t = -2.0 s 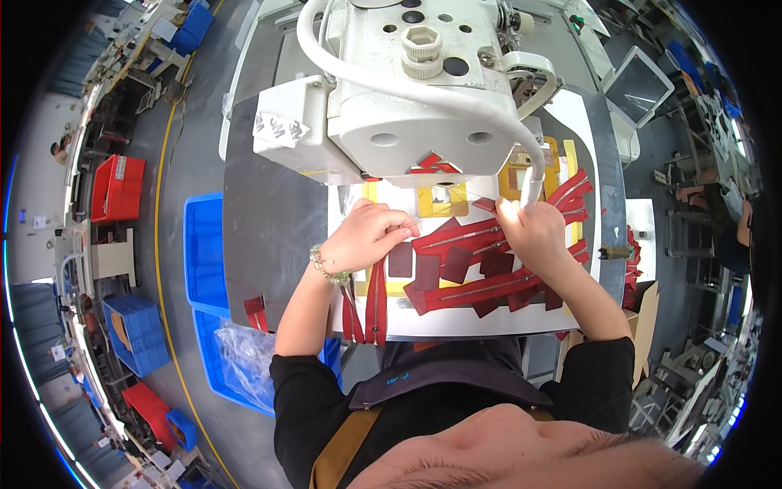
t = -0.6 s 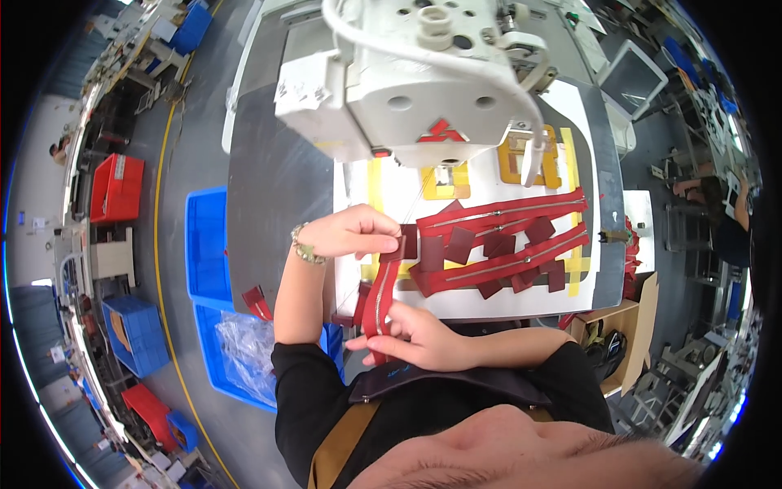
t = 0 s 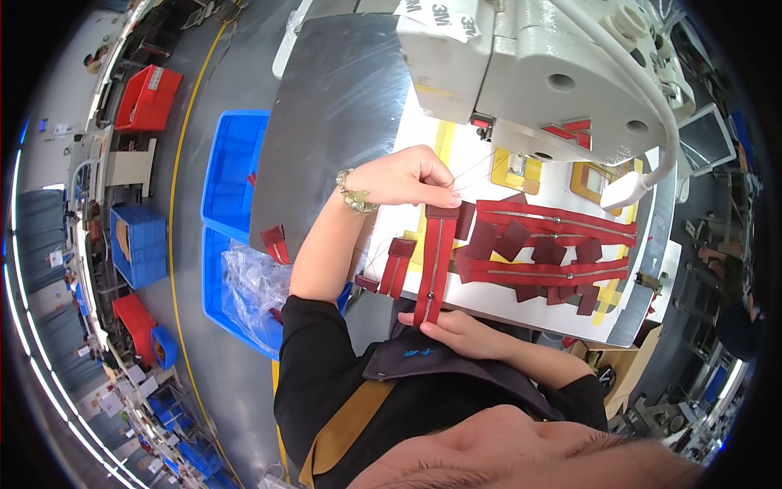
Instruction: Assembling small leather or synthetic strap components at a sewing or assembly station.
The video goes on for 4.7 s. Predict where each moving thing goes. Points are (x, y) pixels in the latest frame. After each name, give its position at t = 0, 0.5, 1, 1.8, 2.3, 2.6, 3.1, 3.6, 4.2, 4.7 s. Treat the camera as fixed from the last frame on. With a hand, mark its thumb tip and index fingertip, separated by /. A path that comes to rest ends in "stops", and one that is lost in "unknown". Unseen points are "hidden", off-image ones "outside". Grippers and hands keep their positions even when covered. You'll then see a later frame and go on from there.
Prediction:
red zipper with leather end tab: (435, 265) (428, 252) (426, 246) (443, 276) stops
small maroon leather tab: (511, 240) (511, 240) (511, 240) (513, 239) (513, 241) (518, 239) (528, 235) (544, 235) (527, 215) (520, 212)
left hand: (461, 202)/(424, 207) (446, 194)/(418, 191) (435, 189)/(429, 174) (454, 218)/(466, 195) (491, 230)/(504, 210) (500, 250)/(519, 226) (496, 248)/(516, 227) (519, 250)/(542, 252) (514, 227)/(513, 215) (508, 213)/(502, 208)
right hand: (424, 324)/(406, 317) (450, 356)/(433, 324) (535, 281)/(530, 256) (514, 254)/(523, 226) (530, 239)/(538, 218) (550, 216)/(553, 207) (552, 212)/(552, 210) (544, 220)/(537, 214) (531, 223)/(529, 218) (514, 227)/(515, 211)

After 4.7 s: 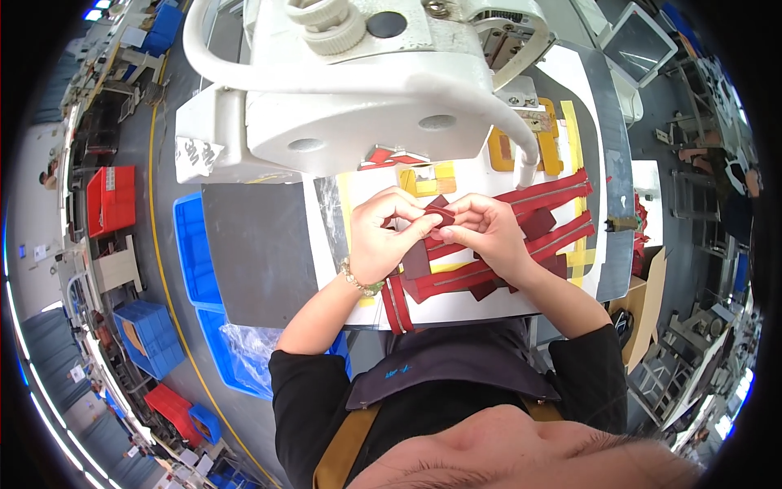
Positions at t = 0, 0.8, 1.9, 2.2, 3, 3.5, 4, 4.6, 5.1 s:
small maroon leather tab: (439, 219) (438, 220) (436, 224) (438, 229) (425, 170) stops
left hand: (431, 222)/(422, 221) (432, 222)/(421, 219) (433, 226)/(409, 234) (432, 235)/(405, 242) (417, 206)/(421, 179) (408, 198)/(421, 173) (413, 200)/(424, 174) (412, 195)/(412, 179) (407, 191)/(395, 200)
right hand: (444, 233)/(441, 215) (443, 231)/(441, 225) (439, 231)/(435, 230) (441, 239)/(441, 234) (426, 162)/(428, 169) (426, 165)/(432, 168) (468, 173)/(470, 167) (461, 187)/(445, 182) (471, 190)/(443, 181)

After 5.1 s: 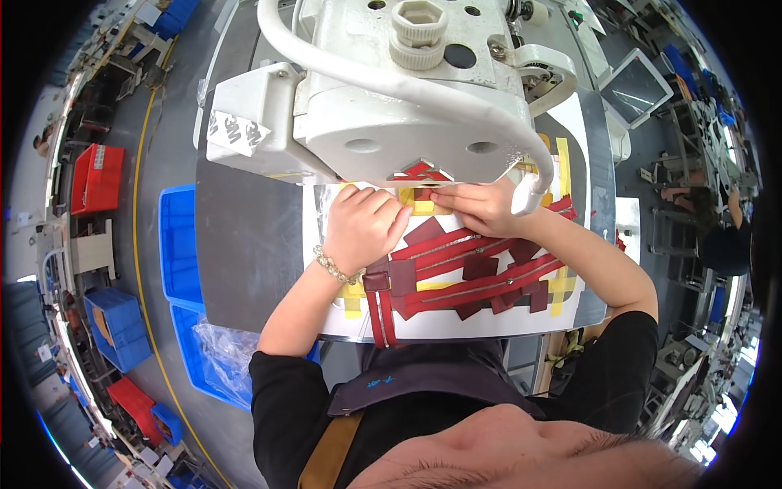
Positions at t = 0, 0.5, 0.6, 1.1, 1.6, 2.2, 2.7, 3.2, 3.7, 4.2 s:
left hand: (405, 209)/(393, 216) (409, 211)/(396, 216) (408, 213)/(397, 215) (417, 194)/(413, 191) (398, 203)/(391, 203) (373, 209)/(359, 215) (381, 214)/(363, 220) (381, 218)/(366, 222) (380, 214)/(367, 219) (412, 238)/(407, 234)
right hand: (464, 214)/(439, 202) (462, 213)/(434, 198) (461, 214)/(436, 198) (460, 208)/(440, 195) (443, 207)/(414, 200) (446, 207)/(426, 202) (451, 209)/(431, 198) (463, 212)/(442, 202) (463, 206)/(454, 198) (496, 238)/(498, 226)

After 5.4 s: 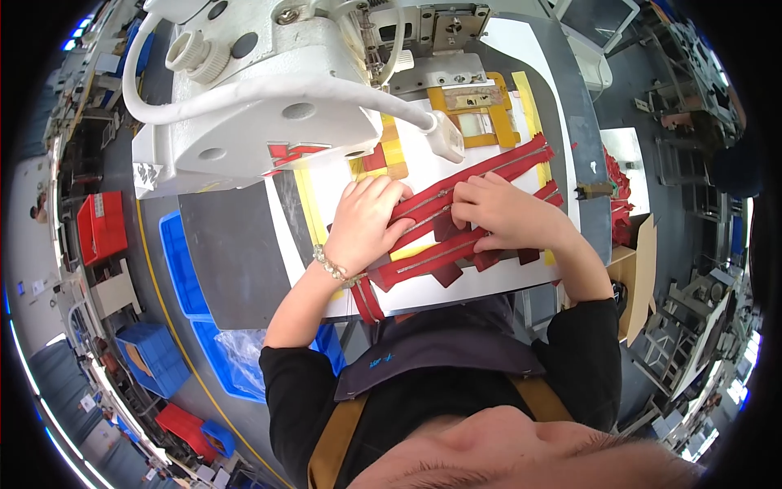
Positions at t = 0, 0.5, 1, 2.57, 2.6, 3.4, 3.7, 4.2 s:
red zipper strip: (456, 249) (460, 235) (450, 143) (466, 141) (460, 140) (466, 144) (467, 148) (470, 156)
left hand: (409, 220)/(407, 200) (426, 248)/(439, 225) (386, 188)/(387, 173) (428, 237)/(422, 228) (429, 240)/(422, 231) (406, 216)/(402, 200) stops
right hand: (479, 247)/(470, 225) (483, 234)/(488, 221) (520, 127)/(506, 127) (419, 130)/(412, 110) (420, 130)/(413, 110) (458, 167)/(430, 155) (465, 167)/(438, 161) (460, 175)/(441, 156)

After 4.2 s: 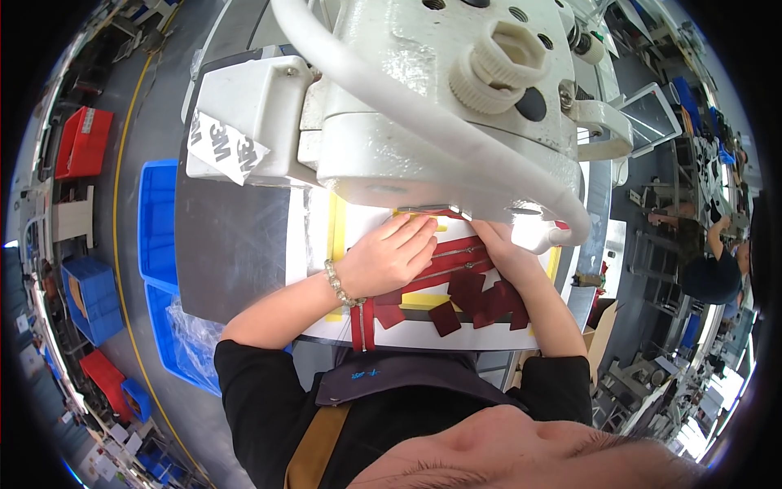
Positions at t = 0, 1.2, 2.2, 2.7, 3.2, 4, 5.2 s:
red zipper strip: (499, 221) (571, 215) (555, 225) (557, 213) (557, 215) hidden hidden
left hand: (422, 258)/(426, 241) (418, 278)/(425, 260) (407, 268)/(423, 243) (403, 264)/(422, 243) (404, 267)/(418, 246) (423, 265)/(432, 242) (418, 275)/(426, 250)

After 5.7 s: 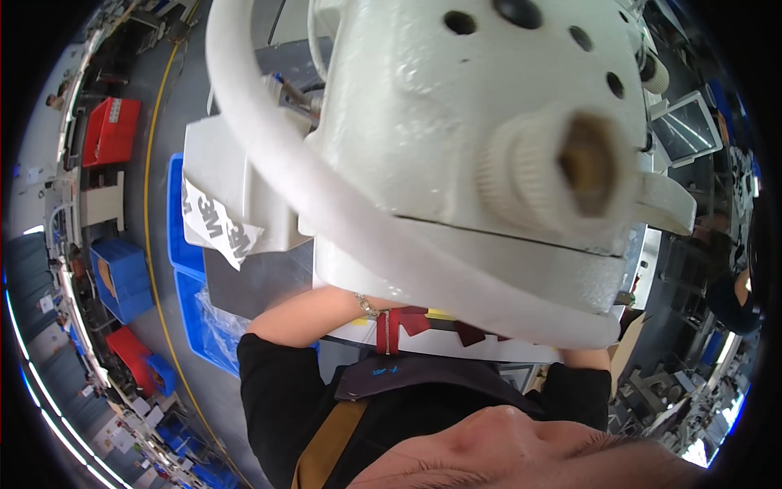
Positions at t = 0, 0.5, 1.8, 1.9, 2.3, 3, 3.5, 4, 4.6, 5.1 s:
red zipper strip: hidden (575, 246) (601, 237) (604, 238) (515, 224) (603, 233) (587, 226) (584, 228) (591, 226) (593, 227)
left hand: (433, 291)/(445, 266) (434, 274)/(443, 252) (439, 243)/(440, 234) (438, 234)/(439, 220) (434, 235)/(436, 216) (430, 236)/(435, 216) (413, 228)/(420, 215) unknown
right hand: (519, 243)/(513, 221) (508, 249)/(501, 226) (481, 244)/(478, 227) (479, 244)/(477, 226) (479, 244)/(478, 222) (482, 245)/(474, 225) (494, 246)/(481, 221) (487, 244)/(473, 222) (496, 248)/(483, 225) (489, 243)/(477, 224)

